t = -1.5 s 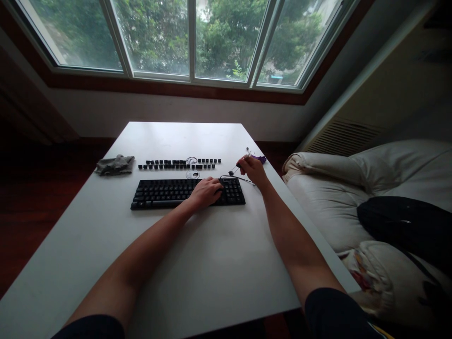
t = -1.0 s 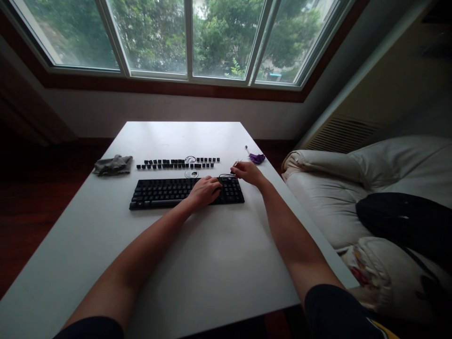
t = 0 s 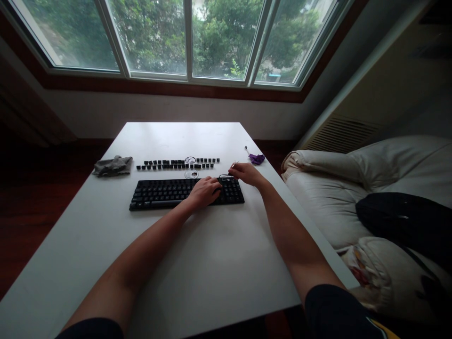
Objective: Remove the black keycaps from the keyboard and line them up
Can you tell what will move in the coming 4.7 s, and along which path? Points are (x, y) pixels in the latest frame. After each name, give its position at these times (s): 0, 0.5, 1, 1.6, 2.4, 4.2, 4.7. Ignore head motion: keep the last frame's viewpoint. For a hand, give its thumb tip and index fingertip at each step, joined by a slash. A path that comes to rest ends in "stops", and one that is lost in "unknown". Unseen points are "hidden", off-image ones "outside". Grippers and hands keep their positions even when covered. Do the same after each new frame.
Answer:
wire keycap puller: (232, 169) (228, 168) (227, 169) (227, 169) (229, 172) (241, 170) (241, 170)
black keycap: hidden hidden hidden (220, 178) (223, 181) (222, 162) hidden
left hand: (220, 191)/(223, 189) (220, 183)/(221, 177) (219, 182)/(221, 179) (219, 183)/(220, 175) (222, 187)/(225, 183) (219, 166)/(224, 164) (220, 165)/(225, 162)
right hand: (229, 171)/(231, 174) (226, 169)/(226, 172) (225, 169)/(226, 172) (225, 165)/(228, 171) (223, 170)/(228, 175) (243, 165)/(242, 171) (244, 165)/(242, 172)

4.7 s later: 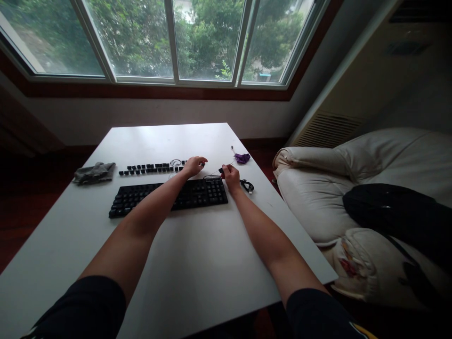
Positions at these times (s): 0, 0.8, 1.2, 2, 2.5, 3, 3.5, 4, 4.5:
wire keycap puller: (222, 170) (221, 171) (221, 171) (217, 167) (216, 169) (209, 172) (207, 176) stops
left hand: (203, 166)/(208, 163) (203, 167)/(206, 165) (201, 169)/(203, 167) (209, 205)/(213, 191) unknown
right hand: (224, 165)/(223, 172) (224, 165)/(223, 172) (223, 165)/(222, 173) (218, 165)/(220, 166) (218, 166)/(217, 167) (211, 172)/(210, 174) (209, 176)/(208, 177) (209, 169)/(212, 176) (210, 166)/(216, 175)

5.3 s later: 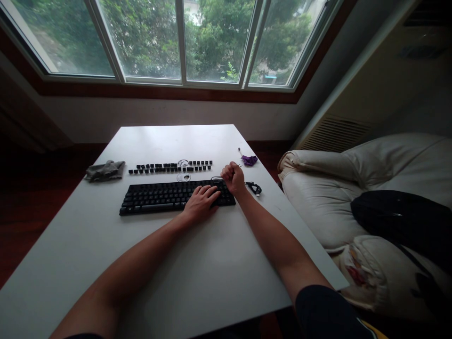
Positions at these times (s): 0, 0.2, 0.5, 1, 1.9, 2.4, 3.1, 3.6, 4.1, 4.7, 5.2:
wire keycap puller: (224, 176) (224, 176) (223, 176) (224, 175) (225, 177) (225, 176) (214, 178) (215, 179) stops
left hand: (217, 206)/(222, 193) (217, 206)/(222, 193) (217, 206)/(222, 193) (217, 206)/(222, 193) (217, 206)/(222, 193) (217, 204)/(221, 192) (208, 188)/(208, 184) (208, 191)/(211, 187) stops
right hand: (231, 161)/(234, 172) (225, 164)/(230, 173) (222, 164)/(227, 173) (223, 162)/(227, 171) (227, 166)/(232, 175) (233, 161)/(236, 171) (215, 167)/(219, 176) (219, 165)/(220, 176) stops

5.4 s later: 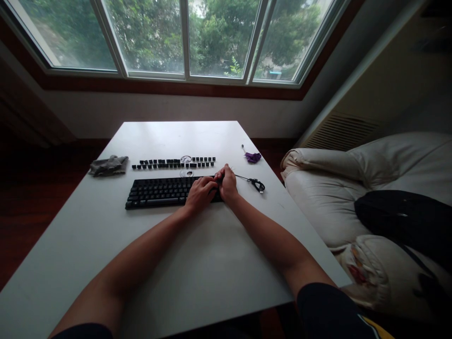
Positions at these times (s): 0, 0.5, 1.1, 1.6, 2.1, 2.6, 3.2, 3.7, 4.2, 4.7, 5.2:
wire keycap puller: (221, 177) (223, 176) (211, 173) (211, 174) (210, 175) hidden hidden hidden hidden hidden hidden
black keycap: hidden (211, 181) (206, 174) (205, 175) (205, 176) (218, 164) (216, 162) stops
left hand: (215, 191)/(218, 187) (211, 184)/(214, 177) (206, 176)/(203, 173) (204, 174)/(202, 175) (203, 174)/(203, 174) (218, 197)/(220, 196) stops
right hand: (228, 163)/(224, 173) (231, 161)/(226, 172) (209, 177)/(210, 174) (208, 180)/(207, 175) (209, 180)/(208, 175) (221, 166)/(220, 163) (218, 165)/(217, 161) stops

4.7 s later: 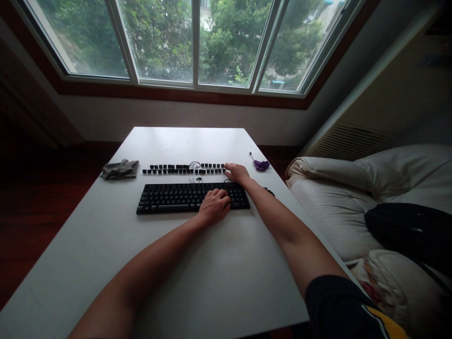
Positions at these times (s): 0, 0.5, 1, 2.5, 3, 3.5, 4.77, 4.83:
left hand: (230, 204)/(230, 204) (230, 204)/(230, 204) (230, 204)/(230, 204) (230, 204)/(230, 204) (230, 205)/(230, 204) (216, 188)/(217, 183) (221, 194)/(224, 185) (221, 195)/(224, 187)
right hand: (226, 172)/(225, 168) (226, 172)/(224, 168) (226, 172)/(224, 168) (226, 172)/(225, 168) (230, 162)/(229, 165) (235, 162)/(225, 171) (237, 166)/(229, 175) (237, 166)/(229, 175)

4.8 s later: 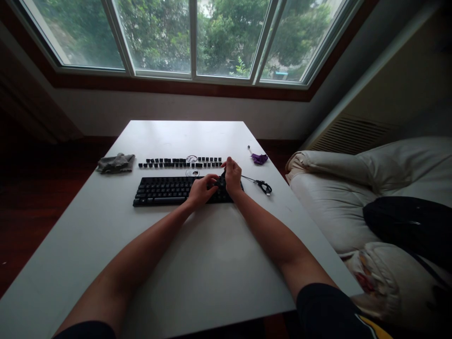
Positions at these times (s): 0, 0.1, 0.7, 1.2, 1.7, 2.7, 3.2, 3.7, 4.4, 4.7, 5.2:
wire keycap puller: (224, 173) (224, 174) (225, 174) (230, 166) (216, 174) (235, 163) hidden hidden hidden hidden hidden
black keycap: hidden hidden (220, 182) (208, 177) (211, 176) (228, 163) (225, 164) stops
left hand: (216, 187)/(219, 178) (216, 188)/(219, 179) (216, 189)/(222, 185) (210, 181)/(212, 172) (208, 180)/(210, 175) (225, 197)/(224, 193) (226, 199)/(224, 197) stops
right hand: (232, 158)/(224, 168) (232, 158)/(224, 168) (231, 158)/(224, 169) (236, 154)/(229, 163) (212, 175)/(214, 176) (229, 163)/(231, 164) (225, 163)/(227, 164) (225, 163)/(227, 163) (225, 164)/(224, 162) stops

